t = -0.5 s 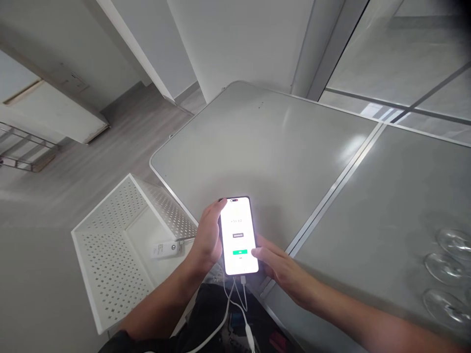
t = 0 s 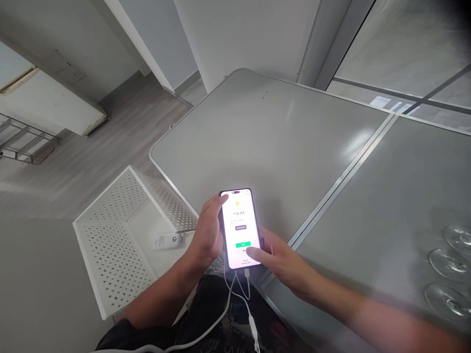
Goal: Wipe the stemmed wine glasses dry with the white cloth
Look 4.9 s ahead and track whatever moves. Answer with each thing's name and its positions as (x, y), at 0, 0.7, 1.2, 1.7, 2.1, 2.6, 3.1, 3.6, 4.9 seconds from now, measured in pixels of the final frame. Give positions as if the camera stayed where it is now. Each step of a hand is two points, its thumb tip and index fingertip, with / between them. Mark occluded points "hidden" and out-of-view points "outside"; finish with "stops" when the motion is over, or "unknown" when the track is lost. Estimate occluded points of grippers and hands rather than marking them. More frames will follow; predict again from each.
left hand: (230, 194)/(232, 202) (229, 196)/(231, 201) (225, 196)/(231, 203) (223, 195)/(231, 203) (225, 196)/(231, 202) (222, 193)/(232, 200) (229, 198)/(234, 200) (249, 240)/(247, 201) (244, 225)/(244, 202)
right hand: (245, 250)/(235, 236) (254, 241)/(239, 232) (255, 238)/(240, 231) (258, 232)/(242, 230) (257, 231)/(241, 229) (256, 231)/(242, 230) (249, 243)/(235, 230) (261, 226)/(244, 227) (253, 237)/(237, 231)

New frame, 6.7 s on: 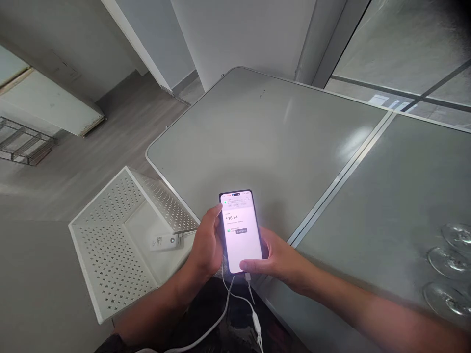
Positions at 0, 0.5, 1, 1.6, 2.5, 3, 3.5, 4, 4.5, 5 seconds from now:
left hand: (224, 203)/(236, 205) (225, 202)/(237, 206) (253, 252)/(246, 201) (254, 256)/(245, 205) (234, 249)/(239, 203) (234, 246)/(239, 204) stops
right hand: (242, 270)/(235, 244) (243, 270)/(233, 237) (255, 244)/(238, 224) (257, 257)/(237, 222) (246, 279)/(235, 234) (244, 277)/(235, 237) (242, 277)/(234, 241) (243, 274)/(232, 232) (245, 275)/(232, 232) (244, 264)/(235, 234)

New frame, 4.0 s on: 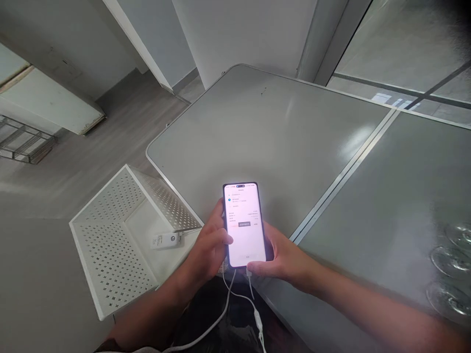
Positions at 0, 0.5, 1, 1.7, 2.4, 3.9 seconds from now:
right hand: (244, 272)/(232, 231) (245, 274)/(233, 231) (245, 262)/(236, 233) (250, 242)/(238, 226) (253, 238)/(238, 222) (251, 244)/(235, 221)

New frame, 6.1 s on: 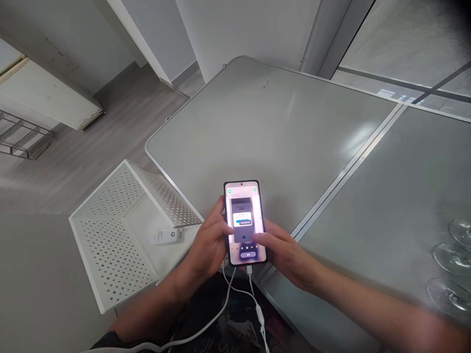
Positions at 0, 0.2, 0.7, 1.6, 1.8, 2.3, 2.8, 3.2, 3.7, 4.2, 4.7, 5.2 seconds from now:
black smartphone: (245, 223) (244, 222) (245, 223) (244, 223) (244, 222) (243, 223) (243, 223) (244, 223) (244, 223) (238, 231) stops
left hand: (236, 231)/(241, 198) (236, 230)/(240, 198) (239, 229)/(241, 196) (237, 225)/(241, 196) (237, 224)/(241, 196) (236, 223)/(240, 197) (233, 221)/(239, 195) (234, 220)/(240, 197) (231, 216)/(239, 195) (225, 201)/(236, 207) (218, 196)/(231, 203) (217, 195)/(235, 199)
right hand: (250, 236)/(237, 223) (246, 238)/(236, 223) (254, 230)/(239, 217) (254, 231)/(240, 218) (251, 232)/(237, 221) (246, 258)/(234, 223) (251, 262)/(234, 221) (258, 254)/(235, 220) (257, 227)/(238, 219) (247, 249)/(233, 239) (251, 240)/(235, 235) (248, 253)/(231, 236)

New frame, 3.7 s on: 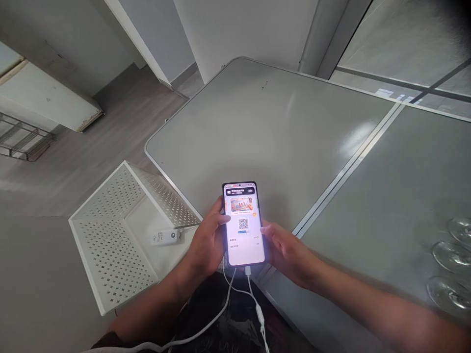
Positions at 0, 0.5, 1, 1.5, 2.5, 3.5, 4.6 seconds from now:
black smartphone: (244, 224) (238, 231) stops
left hand: (231, 216)/(239, 195) (225, 201)/(236, 207) (218, 196)/(231, 204) (217, 195)/(234, 200) (220, 199)/(235, 199) (232, 216)/(233, 216) (234, 223)/(235, 219)
right hand: (257, 228)/(238, 220) (247, 250)/(233, 239) (251, 240)/(235, 235) (248, 253)/(231, 237) (248, 268)/(228, 237) (248, 270)/(230, 237) (251, 251)/(232, 235)

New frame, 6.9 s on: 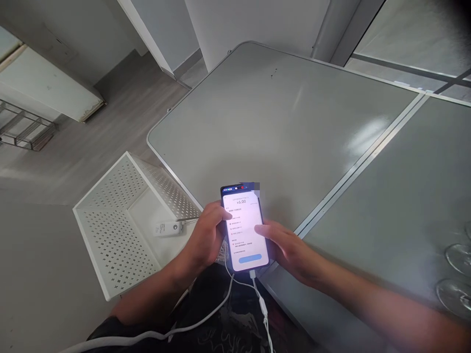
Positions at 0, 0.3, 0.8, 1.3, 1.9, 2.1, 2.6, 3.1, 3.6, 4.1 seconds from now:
black smartphone: (244, 227) (243, 227) (242, 227) (242, 227) (242, 227) (242, 226) (243, 227) (246, 221) (245, 213) (249, 211)
left hand: (233, 213)/(231, 215) (232, 211)/(227, 214) (227, 204)/(234, 206) (225, 200)/(238, 203) (225, 199)/(240, 200) (226, 199)/(240, 201) (225, 199)/(241, 200) (229, 193)/(261, 203) (231, 186)/(263, 200) (235, 184)/(265, 197)
right hand: (254, 226)/(238, 229) (251, 267)/(232, 232) (251, 266)/(232, 234) (251, 264)/(237, 230) (250, 262)/(238, 236) (248, 268)/(240, 245) (255, 256)/(238, 234) (260, 219)/(239, 216) (251, 220)/(237, 226) (241, 248)/(242, 231)

